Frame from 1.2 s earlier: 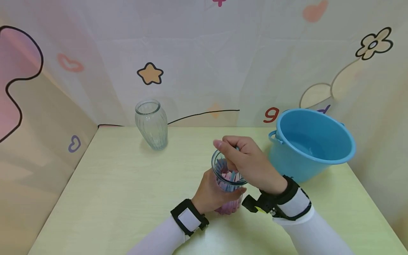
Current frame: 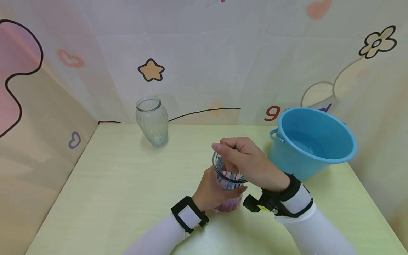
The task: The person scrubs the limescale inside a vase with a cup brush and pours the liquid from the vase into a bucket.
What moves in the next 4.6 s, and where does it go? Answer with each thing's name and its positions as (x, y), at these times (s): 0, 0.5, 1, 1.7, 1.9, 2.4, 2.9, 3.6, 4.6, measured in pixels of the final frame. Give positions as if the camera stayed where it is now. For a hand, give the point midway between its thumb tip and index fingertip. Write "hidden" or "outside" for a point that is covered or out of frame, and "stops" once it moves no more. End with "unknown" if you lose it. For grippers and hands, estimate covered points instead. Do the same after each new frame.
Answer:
cup brush with blue handle and white sponge head: (231, 176) (235, 173) (239, 168) (242, 164) (241, 164) (235, 168) (229, 171) (227, 174) (233, 170)
right hand: (224, 154) (237, 144) (253, 132) (266, 128) (263, 131) (252, 134) (233, 141) (221, 150) (242, 144)

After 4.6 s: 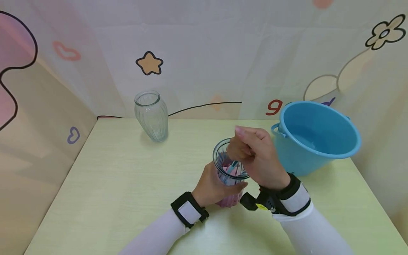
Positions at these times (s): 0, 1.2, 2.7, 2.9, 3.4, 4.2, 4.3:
cup brush with blue handle and white sponge head: (233, 166) (244, 161) (231, 169) (230, 168) (231, 167) (236, 164) (238, 163)
right hand: (243, 141) (274, 133) (227, 152) (230, 150) (232, 149) (245, 144) (249, 144)

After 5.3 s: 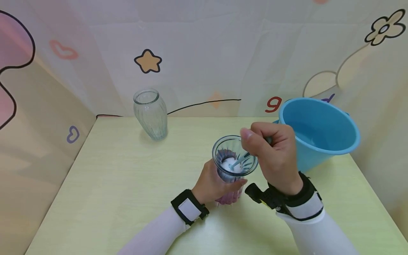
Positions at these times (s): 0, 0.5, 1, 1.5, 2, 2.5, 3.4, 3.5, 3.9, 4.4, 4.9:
cup brush with blue handle and white sponge head: (240, 160) (239, 161) (236, 164) (233, 165) (229, 168) (227, 173) (228, 168) (228, 169) (231, 168) stops
right hand: (251, 142) (245, 145) (239, 147) (233, 147) (224, 150) (221, 153) (226, 150) (226, 150) (233, 150) (236, 147) (232, 146)

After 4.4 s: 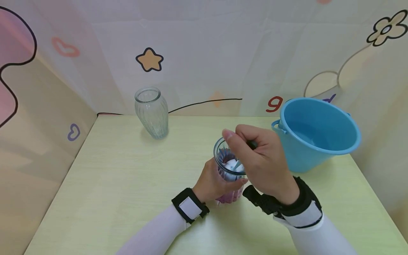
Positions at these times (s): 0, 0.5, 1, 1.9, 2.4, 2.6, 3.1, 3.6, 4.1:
cup brush with blue handle and white sponge head: (237, 165) (236, 166) (232, 166) (229, 175) (232, 167) (235, 167) (237, 164) (239, 162) (235, 166)
right hand: (238, 146) (234, 145) (228, 147) (219, 153) (223, 149) (225, 146) (229, 141) (233, 137) (225, 145)

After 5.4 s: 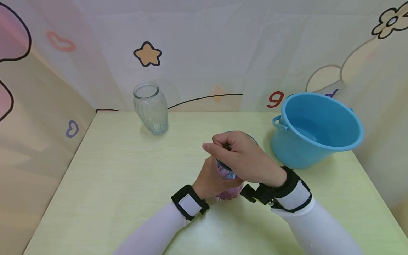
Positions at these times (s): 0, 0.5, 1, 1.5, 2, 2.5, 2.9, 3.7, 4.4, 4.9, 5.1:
cup brush with blue handle and white sponge head: (229, 173) (234, 165) (236, 162) (238, 158) (235, 160) (233, 162) (233, 163) (231, 167) (232, 161) (235, 159) (238, 157)
right hand: (220, 152) (225, 145) (237, 137) (241, 129) (238, 131) (231, 135) (226, 139) (219, 148) (232, 137) (242, 131) (248, 129)

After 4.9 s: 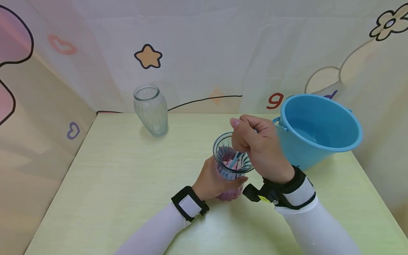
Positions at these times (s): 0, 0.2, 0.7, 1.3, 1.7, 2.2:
cup brush with blue handle and white sponge head: (235, 160) (237, 158) (243, 156) (235, 161) (233, 161) (230, 166)
right hand: (242, 132) (247, 130) (259, 127) (242, 135) (234, 138) (225, 144)

